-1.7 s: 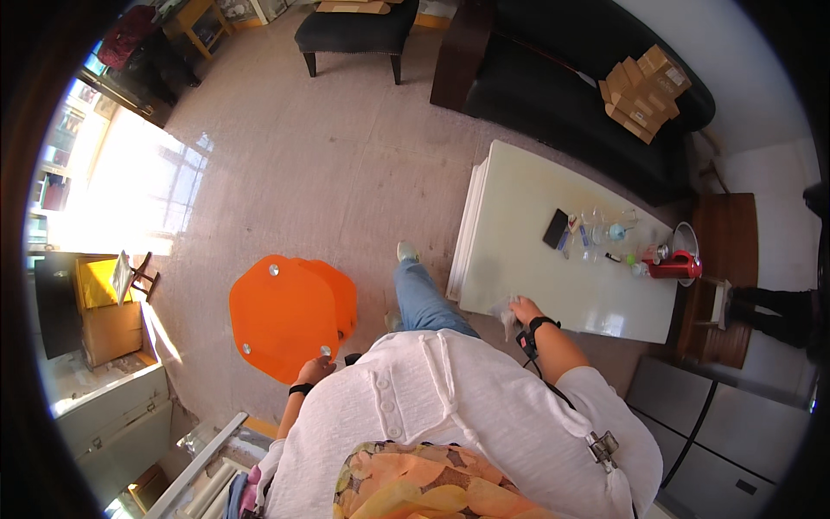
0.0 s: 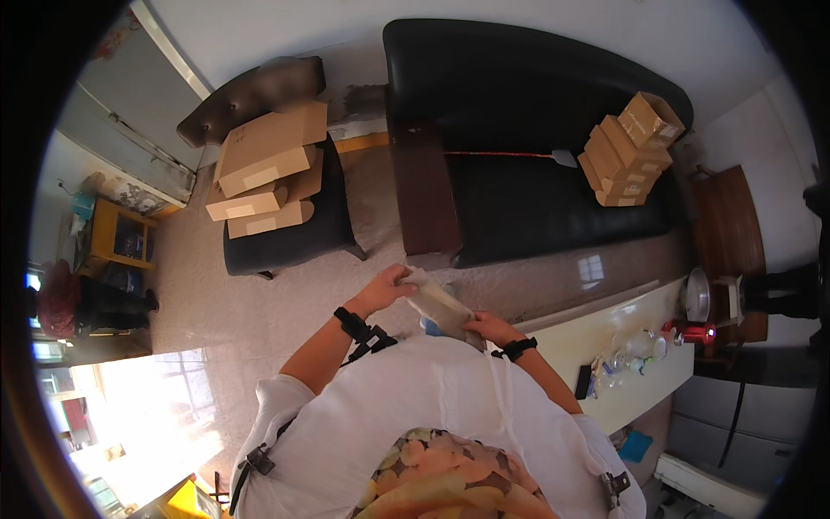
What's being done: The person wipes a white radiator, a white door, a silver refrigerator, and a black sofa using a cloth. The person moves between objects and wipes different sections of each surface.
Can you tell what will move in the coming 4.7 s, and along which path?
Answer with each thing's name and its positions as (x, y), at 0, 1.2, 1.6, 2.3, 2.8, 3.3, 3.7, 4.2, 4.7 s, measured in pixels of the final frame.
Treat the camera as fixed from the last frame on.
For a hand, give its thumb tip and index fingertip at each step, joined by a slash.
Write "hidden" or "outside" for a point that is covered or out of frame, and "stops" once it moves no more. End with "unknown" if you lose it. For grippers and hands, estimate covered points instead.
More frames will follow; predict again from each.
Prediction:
off-white cleaning cloth: (438, 306) (416, 183) (424, 170) (424, 254) (418, 157) (429, 209) (492, 148) (562, 91) (467, 41)
left hand: (414, 287)/(409, 275) (418, 203)/(422, 194) (416, 185)/(427, 179) (412, 259)/(415, 262) (418, 166)/(421, 166) (423, 213)/(428, 214) (466, 118)/(473, 108) (419, 41)/(401, 31) (416, 41)/(403, 30)
right hand: (463, 322)/(456, 318) (466, 246)/(469, 246) (461, 280)/(462, 280) (467, 273)/(467, 273) (465, 277)/(465, 273) (468, 234)/(468, 240) (505, 143)/(495, 142) (558, 89)/(570, 86) (466, 54)/(464, 40)

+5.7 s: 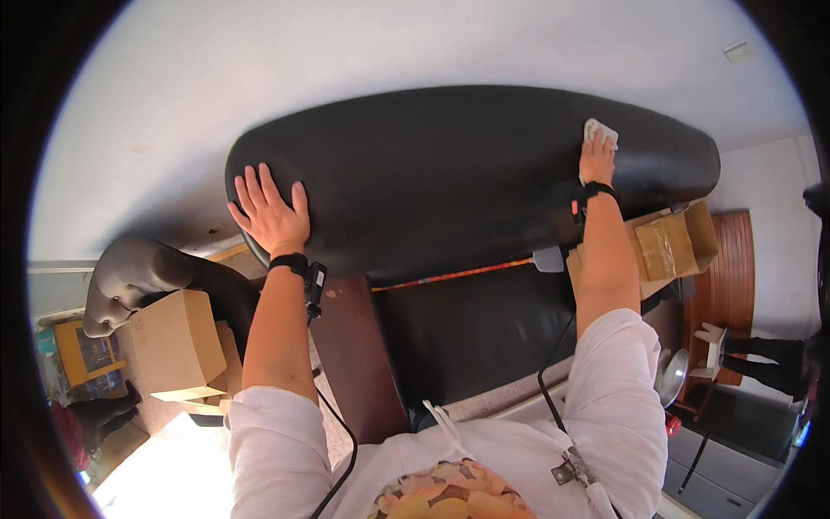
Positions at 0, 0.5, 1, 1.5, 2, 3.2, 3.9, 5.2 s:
off-white cleaning cloth: (600, 136) (415, 123) (498, 157) (582, 204) (422, 141) (519, 128) (563, 223) (569, 206)
right hand: (576, 138)/(585, 127) (423, 152)/(418, 126) (483, 192)/(492, 164) (551, 194)/(571, 180) (413, 173)/(412, 145) (517, 148)/(525, 124) (588, 213)/(586, 212) (558, 207)/(579, 199)

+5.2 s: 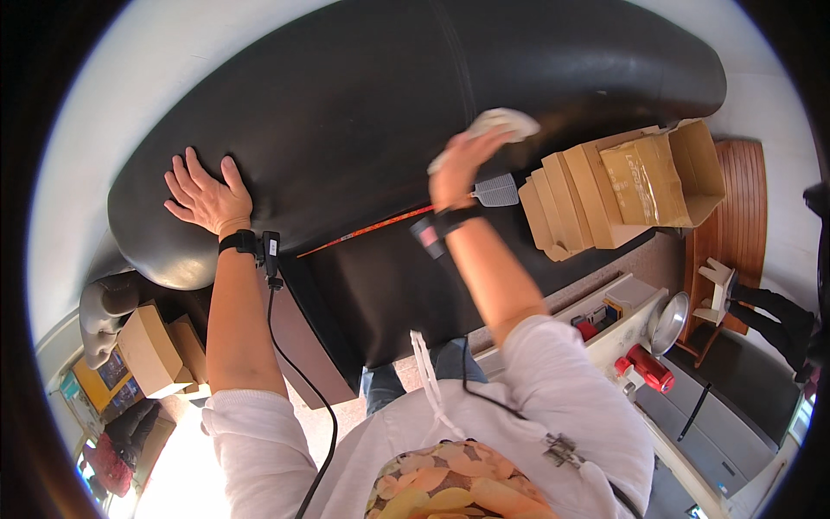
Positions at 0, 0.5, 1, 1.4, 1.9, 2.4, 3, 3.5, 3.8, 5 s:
off-white cleaning cloth: (495, 130) (556, 30) (241, 105) (264, 114) (273, 105) (123, 225) (168, 215) (331, 126) (151, 183) (303, 212)
left hand: (229, 154)/(188, 146) (232, 153)/(193, 145) (233, 153)/(194, 144) (237, 152)/(198, 144) (284, 139)/(240, 107) (139, 193)/(120, 187) (206, 210)/(181, 194) (367, 172)/(360, 134) (174, 167)/(154, 152) (330, 204)/(289, 200)
right hand: (465, 137)/(499, 120) (524, 31)/(533, 14) (219, 157)/(210, 122) (393, 40)/(413, 5) (402, 42)/(422, 8) (401, 41)/(423, 9) (402, 40)/(423, 7) (399, 40)/(422, 7) (399, 40)/(421, 7) (402, 35)/(427, 2)

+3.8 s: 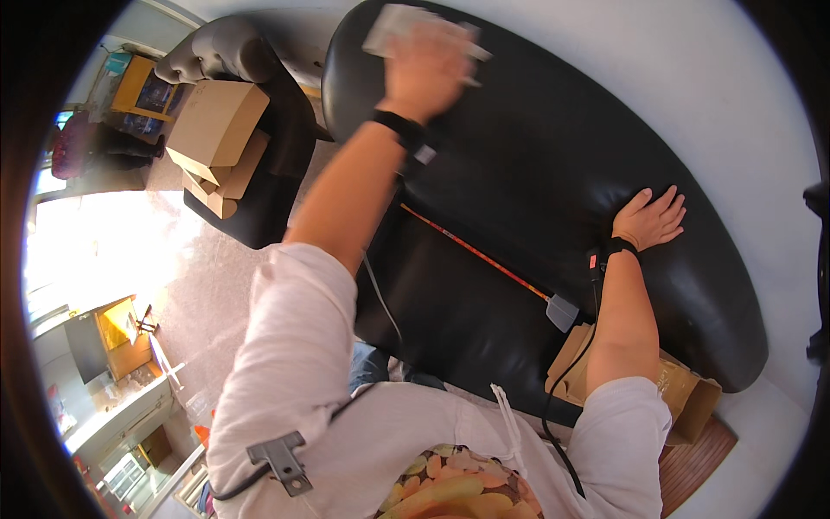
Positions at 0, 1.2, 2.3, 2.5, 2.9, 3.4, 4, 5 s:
off-white cleaning cloth: (420, 38) (470, 194) (457, 186) (398, 175) (519, 251) (415, 199) (423, 209) (601, 185)
left hand: (464, 61)/(467, 32) (506, 217)/(491, 183) (485, 194)/(451, 174) (414, 171)/(392, 164) (495, 230)/(512, 228) (415, 188)/(406, 179) (412, 202)/(421, 193) (574, 238)/(595, 226)

